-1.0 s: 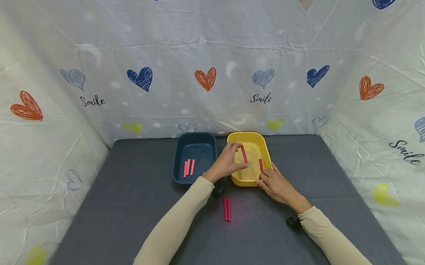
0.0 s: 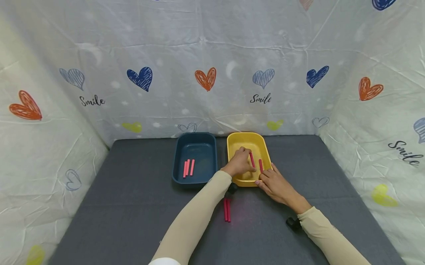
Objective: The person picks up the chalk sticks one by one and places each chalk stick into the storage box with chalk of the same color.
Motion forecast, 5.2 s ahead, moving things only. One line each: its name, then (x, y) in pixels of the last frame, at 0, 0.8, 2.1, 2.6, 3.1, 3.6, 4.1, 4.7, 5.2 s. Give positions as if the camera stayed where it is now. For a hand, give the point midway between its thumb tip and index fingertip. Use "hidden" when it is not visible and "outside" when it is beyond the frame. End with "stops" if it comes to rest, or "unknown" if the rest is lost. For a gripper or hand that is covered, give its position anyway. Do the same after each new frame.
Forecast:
left hand: (240, 159) (241, 161) (227, 167) (219, 176) (214, 186) (213, 195) (213, 201) (214, 205) (213, 207)

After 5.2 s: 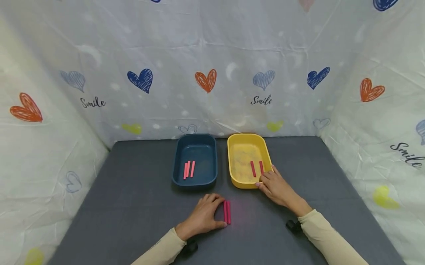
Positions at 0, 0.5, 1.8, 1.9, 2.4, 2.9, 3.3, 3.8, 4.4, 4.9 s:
dark pink chalk stick: (225, 212) (224, 210) (226, 188) (226, 185) (228, 171) (234, 164) (239, 160) (243, 155) (246, 155) (249, 157)
left hand: (213, 209) (213, 207) (214, 186) (214, 183) (217, 171) (222, 165) (226, 159) (230, 155) (233, 155) (236, 157)

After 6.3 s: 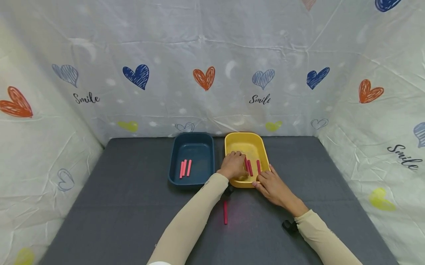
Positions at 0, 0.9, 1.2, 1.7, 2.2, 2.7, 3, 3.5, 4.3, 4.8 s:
left hand: (234, 164) (232, 160) (231, 162) (226, 170) (217, 181) (213, 195) (214, 201) (212, 205) (213, 210) (214, 210)

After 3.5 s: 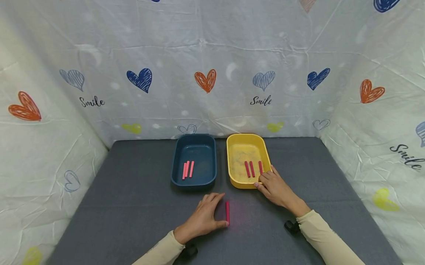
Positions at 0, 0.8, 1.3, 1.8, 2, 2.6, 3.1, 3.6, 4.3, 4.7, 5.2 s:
dark pink chalk stick: (228, 213) (228, 212) (228, 212) (227, 209) (226, 205) (228, 191) (231, 178) (235, 168) (244, 160) stops
left hand: (214, 206) (215, 210) (216, 211) (215, 207) (214, 203) (215, 191) (219, 178) (223, 168) (231, 160) stops

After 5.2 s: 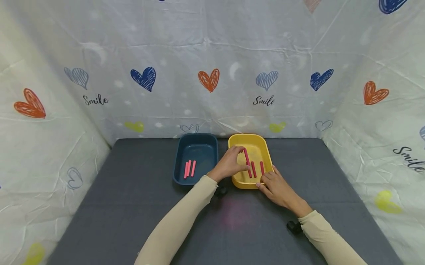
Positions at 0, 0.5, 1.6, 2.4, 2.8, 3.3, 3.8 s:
dark pink chalk stick: (246, 157) (251, 154) (252, 160) (251, 165) (252, 169) stops
left hand: (234, 157) (237, 153) (238, 161) (239, 165) (238, 163) (236, 162) unknown

